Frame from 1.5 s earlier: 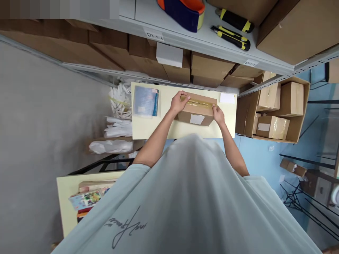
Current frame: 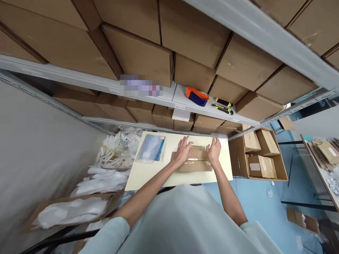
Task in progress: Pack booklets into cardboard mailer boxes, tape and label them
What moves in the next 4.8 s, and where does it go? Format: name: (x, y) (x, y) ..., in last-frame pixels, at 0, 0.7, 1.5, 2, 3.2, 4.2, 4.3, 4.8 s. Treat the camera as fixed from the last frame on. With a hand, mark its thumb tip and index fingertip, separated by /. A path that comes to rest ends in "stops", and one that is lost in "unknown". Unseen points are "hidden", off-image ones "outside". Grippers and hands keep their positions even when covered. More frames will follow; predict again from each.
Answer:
orange and blue tape dispenser: (197, 97) (194, 97) (201, 157) (195, 168) (200, 158) (203, 160) (203, 159) (234, 158)
left hand: (191, 147)/(194, 144) (188, 124)/(189, 118) (188, 161)/(189, 151) (188, 160)/(185, 157) (178, 159)/(177, 161) (183, 158)/(181, 158) stops
right hand: (209, 144)/(212, 137) (196, 106)/(198, 103) (194, 165)/(193, 160) (194, 178)/(195, 172) (202, 163)/(208, 163) (204, 166)/(206, 163) (205, 165)/(206, 162) (238, 162)/(239, 164)

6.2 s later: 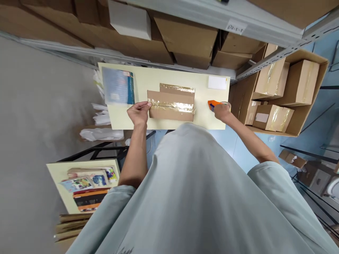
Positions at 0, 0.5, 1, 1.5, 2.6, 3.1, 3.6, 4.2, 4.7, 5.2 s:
small cardboard mailer box with white label: (172, 104) (172, 104) (172, 104) (176, 105) (177, 86) (174, 91) (170, 96) (169, 95) (176, 99) (176, 99)
orange and blue tape dispenser: (191, 68) (156, 10) outside hidden outside stops
left hand: (152, 103)/(148, 106) (154, 50)/(156, 28) (129, 58)/(127, 33) unknown

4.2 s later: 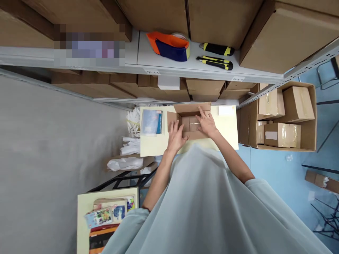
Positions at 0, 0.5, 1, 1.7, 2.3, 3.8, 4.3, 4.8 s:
blue booklets in plastic sleeve: (152, 122) (152, 122) (152, 122) (153, 123) (153, 122) (192, 126) (193, 127) (183, 130)
left hand: (188, 136)/(185, 124) (191, 139)/(182, 125) (192, 140)/(185, 126) (154, 130)/(146, 123) (164, 136)/(161, 128) (190, 125)/(192, 125) unknown
right hand: (198, 127)/(195, 117) (211, 127)/(215, 119) (211, 126)/(215, 120) (160, 127)/(166, 125) unknown

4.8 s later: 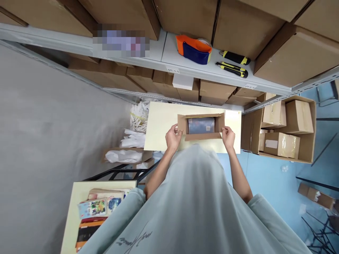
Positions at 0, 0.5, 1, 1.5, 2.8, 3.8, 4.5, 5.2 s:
small cardboard mailer box with white label: (201, 127) (192, 128) (193, 127) stops
orange and blue tape dispenser: (194, 49) (194, 49) (194, 49) (194, 49) (191, 48) (179, 121) (181, 136) (188, 142)
left hand: (180, 130)/(178, 125) (168, 132)/(168, 128) (183, 136)/(180, 123) (181, 126)/(180, 120) (192, 67)/(197, 57) (180, 137)/(178, 134) (170, 127)/(170, 126) (174, 133)/(174, 135)
right hand: (223, 128)/(221, 128) (208, 116)/(214, 114) (207, 123)/(207, 122) (207, 126)/(206, 123) (199, 60)/(197, 51) (178, 135)/(181, 128) (185, 145)/(189, 140) (191, 148)/(199, 146)

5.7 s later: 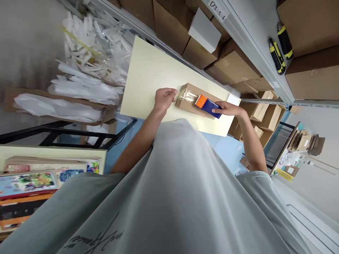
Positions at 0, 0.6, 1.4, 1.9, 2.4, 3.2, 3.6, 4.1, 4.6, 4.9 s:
orange and blue tape dispenser: (209, 107) (208, 106) (231, 117) (220, 115) (224, 118) outside (255, 11) stops
left hand: (177, 92)/(176, 92) (182, 94)/(178, 92) (181, 95)/(178, 95) (179, 95)/(174, 95) (179, 96)/(176, 92) (243, 54)/(266, 26) (197, 81)/(198, 66) (195, 100)/(182, 91) (183, 96)/(181, 90) (180, 98)/(182, 92)
right hand: (209, 113)/(213, 112) (209, 112)/(211, 111) (231, 116)/(232, 117) (220, 119)/(221, 116) (221, 122)/(220, 120) (259, 24)/(257, 18) (250, 51)/(262, 33) (208, 106)/(215, 104) unknown

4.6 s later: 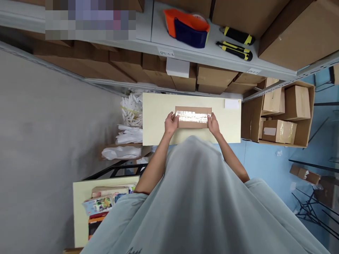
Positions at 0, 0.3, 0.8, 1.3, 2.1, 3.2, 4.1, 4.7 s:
small cardboard mailer box with white label: (193, 117) (193, 117) (192, 114) (183, 116) stops
orange and blue tape dispenser: (188, 29) (188, 29) (188, 29) (188, 29) (185, 30) (205, 135) (210, 141) (216, 136)
left hand: (178, 116)/(177, 112) (176, 118)/(177, 113) (174, 122)/(174, 118) (165, 125)/(166, 123) (164, 55)/(171, 30) (198, 137)/(193, 131) (203, 139)/(200, 140) (188, 135)/(186, 137)

